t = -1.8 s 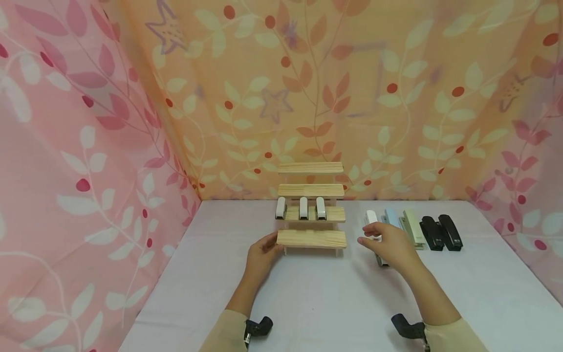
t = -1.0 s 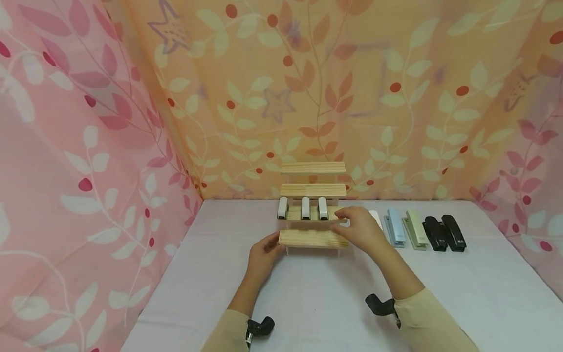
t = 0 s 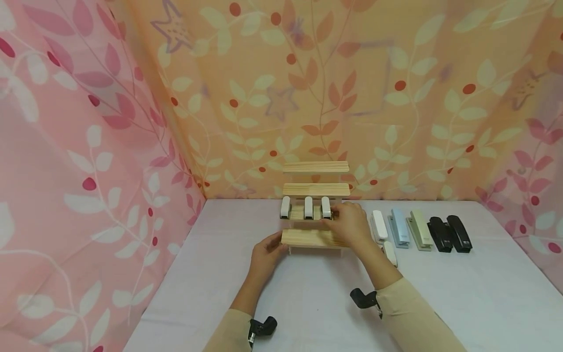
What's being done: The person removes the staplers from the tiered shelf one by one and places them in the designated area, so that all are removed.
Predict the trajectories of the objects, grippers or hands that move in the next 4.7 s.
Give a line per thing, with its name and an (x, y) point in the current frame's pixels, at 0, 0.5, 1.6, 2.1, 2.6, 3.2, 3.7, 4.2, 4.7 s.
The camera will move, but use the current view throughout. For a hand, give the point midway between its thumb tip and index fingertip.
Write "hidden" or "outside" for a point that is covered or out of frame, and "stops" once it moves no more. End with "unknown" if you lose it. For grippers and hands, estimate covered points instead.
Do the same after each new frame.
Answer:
small white stapler: (326, 206) (326, 206) (341, 208) (363, 211) (382, 218) (400, 228) (410, 237) (410, 243) (410, 249)
right hand: (324, 216) (324, 216) (341, 219) (363, 221) (383, 228) (402, 238) (411, 248) (412, 255) (412, 261)

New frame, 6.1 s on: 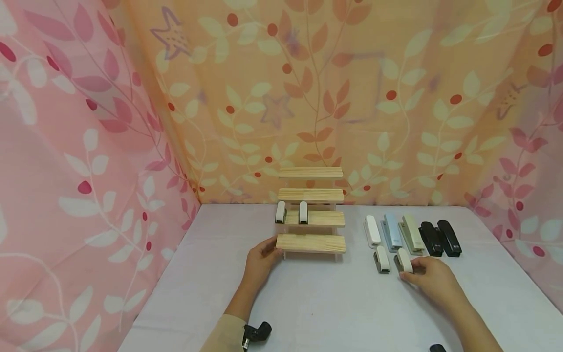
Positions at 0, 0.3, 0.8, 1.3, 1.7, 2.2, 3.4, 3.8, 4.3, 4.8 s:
right hand: (406, 272) (405, 273) (406, 261) (385, 247) (359, 235) (335, 229) (300, 218) (299, 220) (301, 220) (308, 219)

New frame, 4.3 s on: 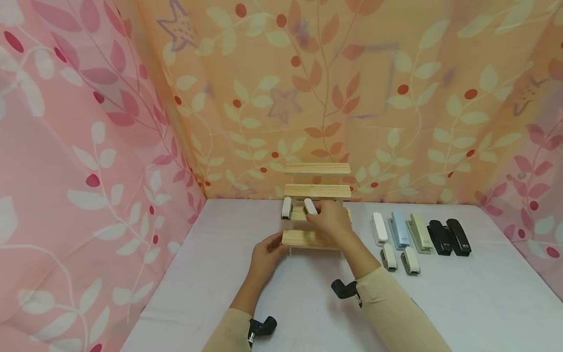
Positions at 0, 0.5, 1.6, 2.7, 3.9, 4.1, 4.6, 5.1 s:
small white stapler: (311, 207) (314, 209) (347, 217) (405, 232) (435, 241) (437, 244) (440, 250) (439, 254)
right hand: (308, 217) (314, 216) (350, 223) (409, 238) (439, 249) (441, 251) (445, 257) (447, 261)

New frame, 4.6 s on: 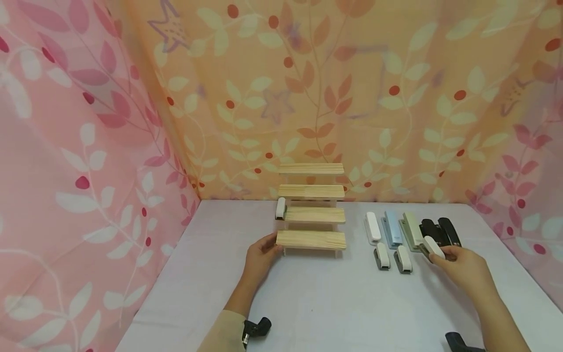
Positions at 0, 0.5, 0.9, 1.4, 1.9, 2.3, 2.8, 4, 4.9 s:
small white stapler: (432, 248) (431, 252) (429, 256) (428, 257) (426, 259) (425, 259) (425, 260) hidden (425, 261)
right hand: (437, 255) (438, 259) (437, 262) (435, 263) (431, 267) (430, 267) (431, 262) (368, 232) (324, 222)

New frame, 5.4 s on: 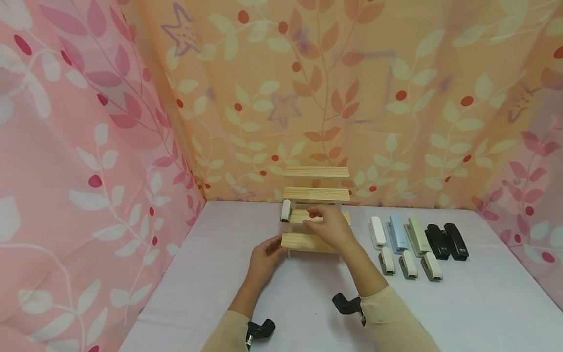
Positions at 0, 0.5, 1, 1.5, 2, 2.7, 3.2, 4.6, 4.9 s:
small white stapler: (286, 210) (286, 210) (286, 210) (286, 210) (286, 209) (287, 209) (291, 210) (321, 215) (336, 216)
right hand: (304, 218) (291, 216) (285, 214) (281, 216) (282, 216) (282, 217) (289, 216) (322, 220) (339, 223)

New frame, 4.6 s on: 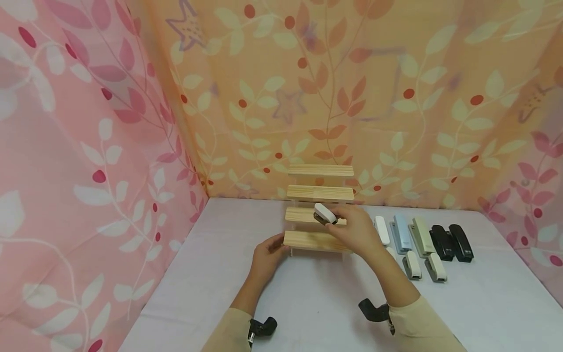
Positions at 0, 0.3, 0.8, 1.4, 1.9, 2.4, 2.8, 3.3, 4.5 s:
small white stapler: (325, 214) (340, 215) (369, 220) (403, 228) (432, 234) (449, 239) (467, 245) (472, 254) (459, 267)
right hand: (326, 220) (343, 222) (373, 227) (411, 235) (440, 241) (457, 247) (474, 252) (478, 261) (466, 277)

